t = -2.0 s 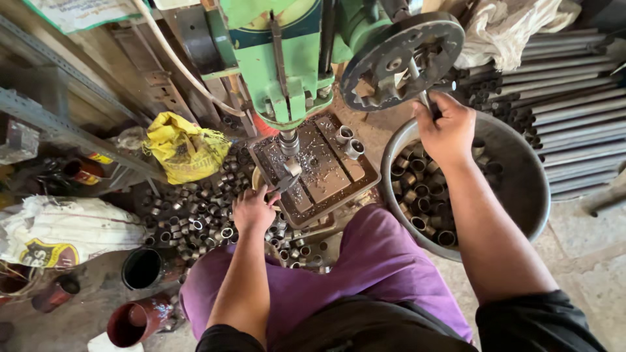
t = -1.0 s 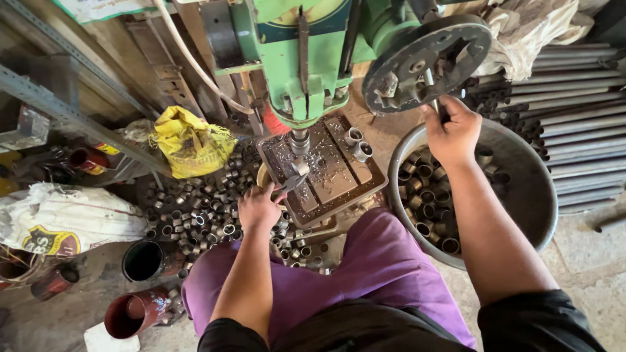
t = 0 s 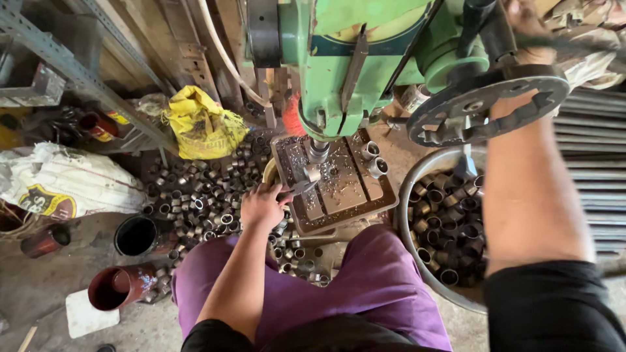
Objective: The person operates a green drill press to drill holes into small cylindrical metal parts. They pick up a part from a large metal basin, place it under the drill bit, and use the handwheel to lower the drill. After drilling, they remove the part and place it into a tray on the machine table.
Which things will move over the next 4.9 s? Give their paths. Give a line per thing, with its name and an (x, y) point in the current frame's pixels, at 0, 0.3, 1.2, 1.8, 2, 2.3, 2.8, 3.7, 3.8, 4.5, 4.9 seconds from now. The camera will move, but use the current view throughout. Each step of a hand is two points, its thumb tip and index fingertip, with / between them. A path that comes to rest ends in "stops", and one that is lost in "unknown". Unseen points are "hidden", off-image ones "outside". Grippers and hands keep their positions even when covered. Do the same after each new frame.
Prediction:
drill press handwheel with feed levers: (486, 106) (480, 101) (479, 111) (496, 120) (474, 118) (478, 121) stops
red-handled pliers: (296, 190) (295, 190) (294, 191) (284, 190) (281, 191) (268, 205) (225, 231) (295, 227) (321, 233) (329, 231) (304, 206)
short steel ring: (312, 173) (309, 174) (312, 176) (304, 173) (298, 174) (284, 186) hidden hidden hidden hidden hidden
short steel ring: hidden hidden hidden hidden hidden hidden (447, 234) (406, 216) (389, 220) (357, 221) (320, 193)
left hand: (292, 197)/(280, 189) (289, 196)/(277, 190) (289, 199)/(278, 192) (277, 200)/(273, 192) (264, 208)/(265, 191) (248, 223)/(250, 210) (226, 245)/(214, 232) (272, 257)/(283, 244) (290, 262)/(306, 251) (301, 259)/(320, 245) (289, 218)/(283, 210)
right hand: (517, 15)/outside (509, 112)/(490, 96) (463, 146)/(462, 146) (500, 183)/outside (494, 210)/(591, 199) (443, 227)/(449, 218) (437, 226)/(444, 215) (409, 228)/(417, 204) (394, 233)/(399, 205) (365, 233)/(365, 206) (407, 221)/(410, 212)

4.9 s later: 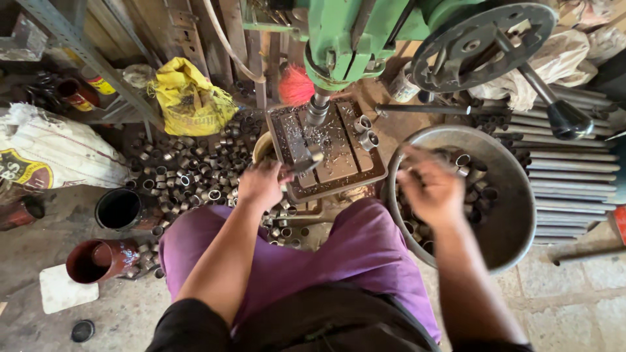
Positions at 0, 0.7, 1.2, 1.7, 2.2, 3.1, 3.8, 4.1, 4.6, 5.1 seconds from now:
drill press handwheel with feed levers: (481, 47) (484, 42) (478, 44) (489, 47) (492, 41) (497, 42) (497, 52) (490, 49) (479, 44) (472, 45)
red-handled pliers: (298, 168) (290, 155) stops
short steel ring: (315, 155) (305, 139) stops
left hand: (283, 179)/(277, 171) (286, 162)/(273, 157) (285, 163)/(271, 159) (285, 166)/(274, 159) (285, 166)/(272, 160) stops
right hand: (400, 171)/(403, 162) (468, 95)/(470, 103) (462, 100)/(465, 110) (461, 101)/(464, 104) (459, 96)/(463, 103) (481, 85)/(461, 99) outside (485, 88)/(488, 73) (472, 101)/(472, 103) (448, 100)/(455, 95)

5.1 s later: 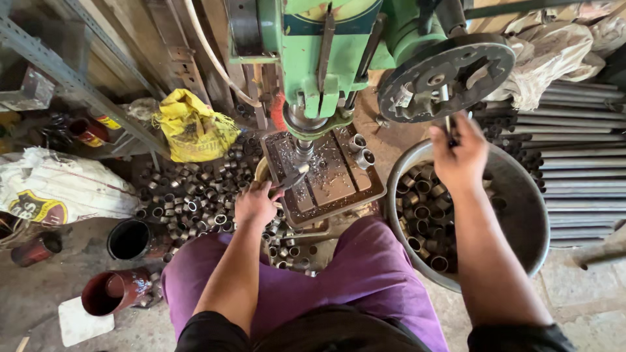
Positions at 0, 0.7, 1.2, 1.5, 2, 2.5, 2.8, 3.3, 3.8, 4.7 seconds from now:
drill press handwheel with feed levers: (446, 79) (430, 77) (441, 89) (441, 89) (441, 89) (441, 89) (441, 89) (441, 89) (441, 89) (457, 94)
red-handled pliers: (288, 183) (272, 186) (249, 223) (259, 216) (269, 213) (324, 232) (332, 235) (343, 242) (342, 245) (289, 187)
short steel ring: hidden hidden (515, 213) (496, 191) (481, 211) (400, 217) (383, 228) (375, 251) (370, 238) (303, 172)
left hand: (281, 190)/(268, 187) (262, 200)/(259, 190) (246, 246)/(241, 220) (253, 243)/(253, 221) (256, 235)/(254, 221) (316, 244)/(322, 239) (315, 245)/(315, 243) (310, 251)/(315, 243) (322, 254)/(323, 246) (281, 197)/(276, 185)
right hand: (433, 126)/(441, 120) (553, 189)/(608, 192) (511, 212)/(516, 208) (486, 195)/(490, 185) (483, 210)/(489, 206) (402, 233)/(403, 207) (402, 233)/(390, 202) (380, 233)/(353, 215) (357, 213)/(353, 196) (501, 132)/(507, 106)

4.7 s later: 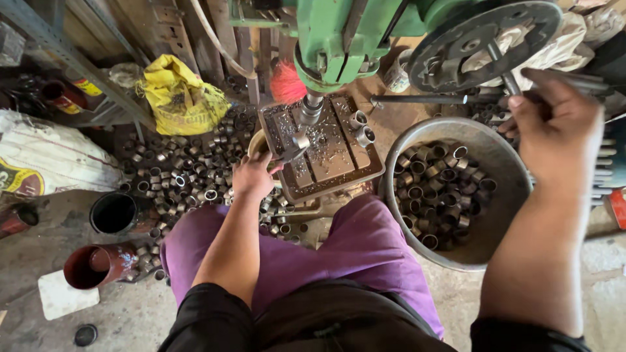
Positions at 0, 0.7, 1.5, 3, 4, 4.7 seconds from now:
right hand: (518, 97)/(528, 69) (475, 106)/(479, 100) (463, 104)/(469, 97) (458, 101)/(462, 97) outside (473, 108)/(467, 95)

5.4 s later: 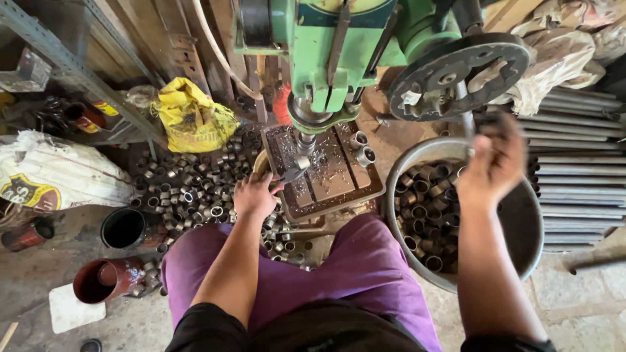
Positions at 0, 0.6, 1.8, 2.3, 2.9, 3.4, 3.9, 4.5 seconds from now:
drill press handwheel with feed levers: (458, 78) (435, 81) (450, 86) (450, 86) (450, 86) (450, 86) (450, 86) (460, 89)
red-handled pliers: (288, 177) (272, 183) (260, 214) (310, 216) (320, 218) (319, 212) (288, 185) (287, 180)
short steel ring: (302, 162) (286, 169) hidden hidden hidden hidden hidden hidden
short steel ring: hidden hidden (480, 238) (376, 210) (357, 204) (347, 204) (302, 171) (299, 165)
left hand: (282, 185)/(270, 177) (258, 202)/(257, 189) (244, 240)/(248, 223) (286, 231)/(292, 227) (294, 231)/(300, 224) (299, 227)/(302, 221) (280, 193)/(272, 183) (281, 189)/(271, 179)
right hand: (483, 138)/(501, 119) (465, 182)/(546, 170) (466, 233)/(474, 231) (393, 199)/(383, 197) (366, 193)/(358, 196) (355, 189)/(353, 195) (451, 188)/(455, 175) (472, 135)/(475, 116)

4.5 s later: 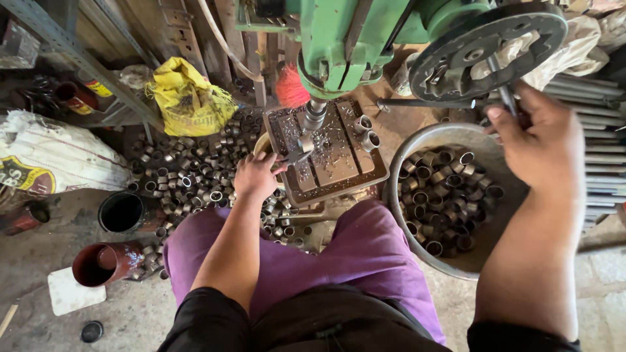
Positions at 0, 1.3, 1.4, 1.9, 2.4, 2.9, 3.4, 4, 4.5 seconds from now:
drill press handwheel with feed levers: (486, 55) (459, 53) (462, 54) (463, 49) (473, 50) (488, 48) (494, 51) (494, 57) (484, 63)
right hand: (493, 109)/(498, 89) (468, 110)/(462, 108) (461, 106)/(457, 107) (460, 103)/(463, 113) (460, 103)/(461, 110) (458, 102)/(461, 109) (462, 103)/(456, 110) (478, 57)/(452, 63) outside

